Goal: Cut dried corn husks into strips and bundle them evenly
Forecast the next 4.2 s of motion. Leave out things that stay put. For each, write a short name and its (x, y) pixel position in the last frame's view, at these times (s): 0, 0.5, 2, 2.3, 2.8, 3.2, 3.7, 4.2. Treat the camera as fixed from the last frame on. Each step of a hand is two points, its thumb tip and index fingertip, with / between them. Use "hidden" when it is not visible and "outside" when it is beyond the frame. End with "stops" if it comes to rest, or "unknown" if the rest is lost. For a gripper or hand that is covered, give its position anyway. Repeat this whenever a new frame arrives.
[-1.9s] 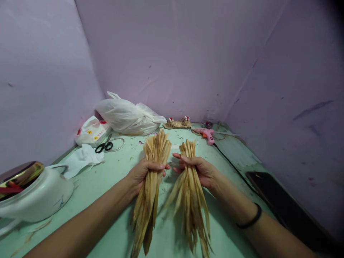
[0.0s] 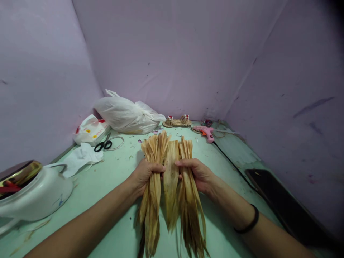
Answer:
thick bundle of dried corn husks: (153, 188) (152, 185) (147, 180) (151, 186) (155, 187) (156, 188) (145, 181) (153, 188)
bundle of thin corn husk strips: (189, 191) (188, 190) (204, 179) (187, 190) (185, 190) (184, 189) (207, 166) (187, 191)
left hand: (167, 171)/(169, 163) (165, 169)/(172, 157) (157, 162)/(161, 153) (164, 168)/(170, 157) (169, 173)/(171, 158) (170, 173)/(171, 158) (158, 162)/(159, 153) (167, 171)/(170, 159)
right hand: (174, 165)/(173, 165) (174, 166)/(175, 163) (192, 154)/(193, 147) (174, 163)/(174, 161) (175, 170)/(176, 166) (176, 169)/(174, 164) (204, 147)/(208, 143) (174, 162)/(176, 161)

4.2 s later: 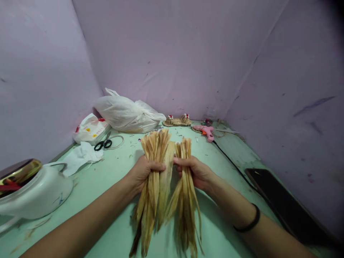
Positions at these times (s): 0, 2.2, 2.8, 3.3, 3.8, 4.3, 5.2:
thick bundle of dried corn husks: (152, 186) (126, 174) (150, 187) (151, 187) (154, 188) (152, 190) (154, 191)
bundle of thin corn husk strips: (186, 189) (219, 159) (184, 190) (186, 188) (185, 189) (185, 189) (181, 191)
left hand: (167, 169)/(170, 158) (143, 153)/(142, 149) (166, 171)/(170, 165) (167, 170)/(169, 168) (168, 169)/(173, 161) (170, 169)/(174, 159) (171, 171)/(174, 161)
right hand: (174, 161)/(176, 160) (219, 141)/(217, 134) (169, 167)/(167, 162) (173, 162)/(176, 164) (173, 165)/(176, 163) (171, 166)/(176, 165) (169, 168)/(172, 165)

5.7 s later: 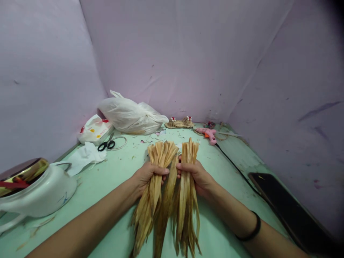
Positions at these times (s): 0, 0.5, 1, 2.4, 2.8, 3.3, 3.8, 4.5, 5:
thick bundle of dried corn husks: (153, 192) (155, 188) (154, 187) (155, 185) (155, 186) (156, 187) (155, 189) (156, 188) (152, 182)
left hand: (168, 172)/(168, 173) (167, 170)/(166, 166) (167, 168)/(166, 167) (166, 167)/(169, 158) (166, 166)/(170, 158) (168, 167)/(169, 157) (168, 167)/(170, 159) (170, 175)/(173, 164) (164, 172)/(174, 158)
right hand: (176, 166)/(177, 163) (173, 164)/(177, 164) (171, 169)/(174, 168) (171, 169)/(176, 168) (171, 173)/(173, 169) (171, 169)/(173, 168) (171, 170)/(178, 167) (172, 165)/(177, 164) (174, 166)/(176, 164)

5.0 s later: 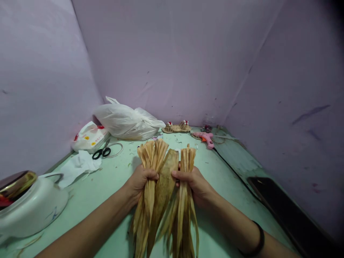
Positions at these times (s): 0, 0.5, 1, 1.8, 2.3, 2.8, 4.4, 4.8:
thick bundle of dried corn husks: (148, 193) (149, 197) (149, 194) (150, 198) (154, 200) (144, 195) (144, 191) (145, 194)
bundle of thin corn husk strips: (184, 198) (185, 201) (185, 198) (186, 201) (186, 203) (217, 173) (237, 173) (220, 183)
left hand: (161, 182)/(170, 166) (163, 180)/(170, 167) (162, 179)/(166, 165) (163, 180)/(167, 167) (166, 180)/(167, 166) (155, 172)/(156, 167) (155, 170)/(153, 167) (156, 172)/(157, 165)
right hand: (171, 175)/(173, 172) (172, 178)/(174, 174) (172, 175)/(175, 171) (172, 181)/(173, 175) (175, 181)/(174, 175) (211, 152)/(212, 146) (225, 142)/(228, 138) unknown

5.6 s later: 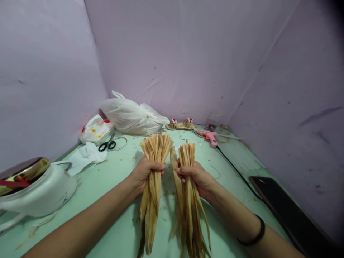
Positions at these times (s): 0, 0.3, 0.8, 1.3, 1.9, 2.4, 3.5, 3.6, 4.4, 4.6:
thick bundle of dried corn husks: (153, 186) (154, 190) (155, 194) (158, 194) (147, 183) (139, 180) (155, 190) stops
bundle of thin corn husk strips: (190, 195) (188, 196) (187, 196) (185, 197) (204, 173) (216, 173) (188, 196) stops
left hand: (167, 168)/(164, 167) (167, 170)/(166, 166) (171, 176)/(172, 165) (171, 179)/(174, 165) (161, 163)/(157, 161) (155, 159)/(155, 155) (169, 174)/(174, 164) (168, 173)/(173, 162) (170, 173)/(175, 166) (169, 172)/(174, 163)
right hand: (177, 172)/(178, 167) (176, 174)/(175, 169) (172, 175)/(173, 169) (172, 177)/(170, 167) (199, 153)/(202, 152) (207, 149)/(211, 146) (176, 167)/(181, 165) (177, 167)/(181, 166) (174, 172)/(173, 168) (175, 171)/(174, 167)

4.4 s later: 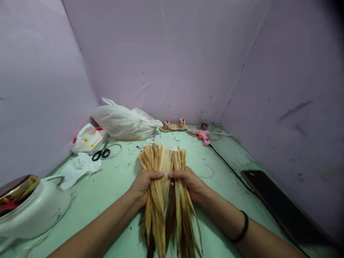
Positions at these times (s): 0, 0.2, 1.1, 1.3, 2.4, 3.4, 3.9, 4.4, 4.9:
thick bundle of dried corn husks: (155, 196) (154, 195) (158, 189) (157, 188) (158, 190) (151, 190) (154, 191) (155, 193) (158, 197)
bundle of thin corn husk strips: (182, 199) (182, 198) (182, 192) (182, 189) (183, 192) (184, 188) (188, 190) (186, 194) (186, 198)
left hand: (165, 176)/(170, 169) (164, 176)/(169, 166) (167, 178)/(168, 167) (167, 177)/(169, 166) (166, 174)/(168, 165) (161, 171)/(158, 174) (164, 174)/(169, 172) (165, 177)/(171, 166) (170, 177)/(174, 171)
right hand: (169, 176)/(169, 172) (170, 174)/(169, 170) (172, 180)/(168, 172) (171, 180)/(168, 174) (166, 174)/(166, 166) (177, 168)/(176, 163) (176, 170)/(176, 167) (170, 173)/(172, 170) (169, 177)/(172, 173)

